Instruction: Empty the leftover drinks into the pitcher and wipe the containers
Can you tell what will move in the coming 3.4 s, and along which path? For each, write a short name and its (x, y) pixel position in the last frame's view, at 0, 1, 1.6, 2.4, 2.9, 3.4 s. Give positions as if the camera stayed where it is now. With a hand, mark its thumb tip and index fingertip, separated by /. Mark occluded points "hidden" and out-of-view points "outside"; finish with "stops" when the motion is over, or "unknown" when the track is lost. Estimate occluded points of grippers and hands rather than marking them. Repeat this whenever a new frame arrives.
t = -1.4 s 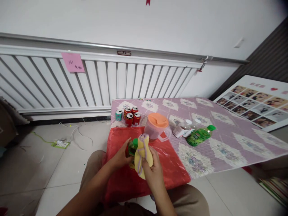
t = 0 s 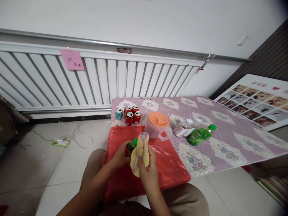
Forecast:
yellow cloth: (140, 154) (142, 158) (141, 159) (145, 155) (138, 171) (163, 165)
left hand: (137, 158)/(134, 143) (131, 158)/(130, 139) (136, 157)/(134, 142) (133, 156)/(133, 142) (133, 150)/(130, 140) unknown
right hand: (141, 157)/(145, 146) (144, 157)/(146, 149) (142, 160)/(144, 151) (145, 154)/(145, 146) (144, 158)/(134, 159) (163, 165)/(162, 156)

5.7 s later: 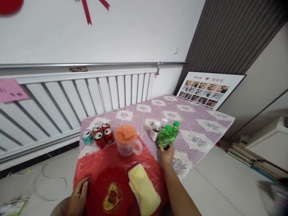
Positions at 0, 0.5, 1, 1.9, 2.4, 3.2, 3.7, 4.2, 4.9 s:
red and gold drink can: (100, 140) (100, 140) (100, 140) (98, 137) (99, 137) (99, 159) (108, 183) stops

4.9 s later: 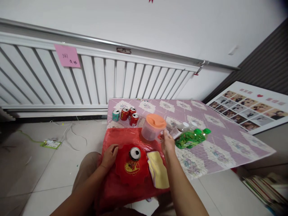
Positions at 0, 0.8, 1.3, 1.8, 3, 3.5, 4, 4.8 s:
clear pitcher with orange lid: (153, 128) (174, 149) (169, 155) (164, 161) (156, 157) (153, 156) stops
left hand: (117, 147)/(119, 147) (114, 144)/(114, 141) (136, 164)/(131, 147) (130, 163)/(130, 146) stops
right hand: (164, 129)/(162, 135) (200, 150)/(198, 155) unknown

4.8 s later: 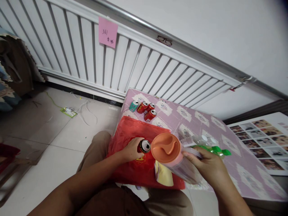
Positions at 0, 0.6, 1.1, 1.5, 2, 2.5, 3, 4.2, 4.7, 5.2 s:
right hand: (182, 151)/(187, 157) (180, 151)/(184, 154) (180, 151)/(183, 155) (179, 151)/(183, 155) (179, 151)/(182, 154) stops

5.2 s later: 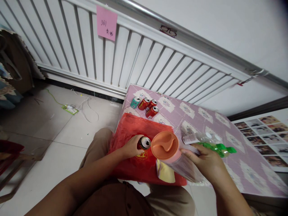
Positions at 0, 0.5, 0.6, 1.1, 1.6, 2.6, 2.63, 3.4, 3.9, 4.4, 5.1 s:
yellow cloth: (166, 172) (166, 172) (166, 172) (166, 172) (166, 172) (166, 172) (166, 172) (166, 172) (167, 163) stops
clear pitcher with orange lid: (173, 155) (173, 155) (173, 155) (173, 155) (172, 155) (186, 141) (186, 140) (171, 130) stops
right hand: (181, 148)/(185, 152) (181, 148)/(185, 152) (180, 149)/(185, 152) (180, 148)/(184, 152) (179, 148)/(184, 152) (212, 143)/(208, 150) (211, 142)/(206, 149) (182, 139)/(177, 142) (167, 157)/(171, 154) (160, 160)/(164, 155) (160, 160)/(164, 155)

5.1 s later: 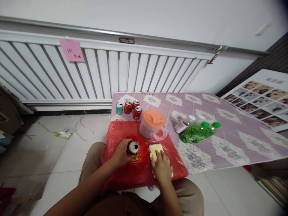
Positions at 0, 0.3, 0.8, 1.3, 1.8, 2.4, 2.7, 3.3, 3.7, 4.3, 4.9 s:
yellow cloth: (158, 157) (158, 157) (157, 157) (158, 157) (145, 152) (141, 157) (140, 157) (140, 157) (141, 157) (139, 158) (161, 157)
right hand: (153, 157)/(156, 151) (153, 157)/(156, 151) (153, 158)/(157, 151) (159, 160)/(158, 151) (148, 158)/(145, 145) (144, 166)/(139, 152) (144, 165)/(139, 152) (143, 165)/(139, 151) (143, 164)/(139, 151) (141, 167)/(138, 153) (163, 163)/(162, 152)

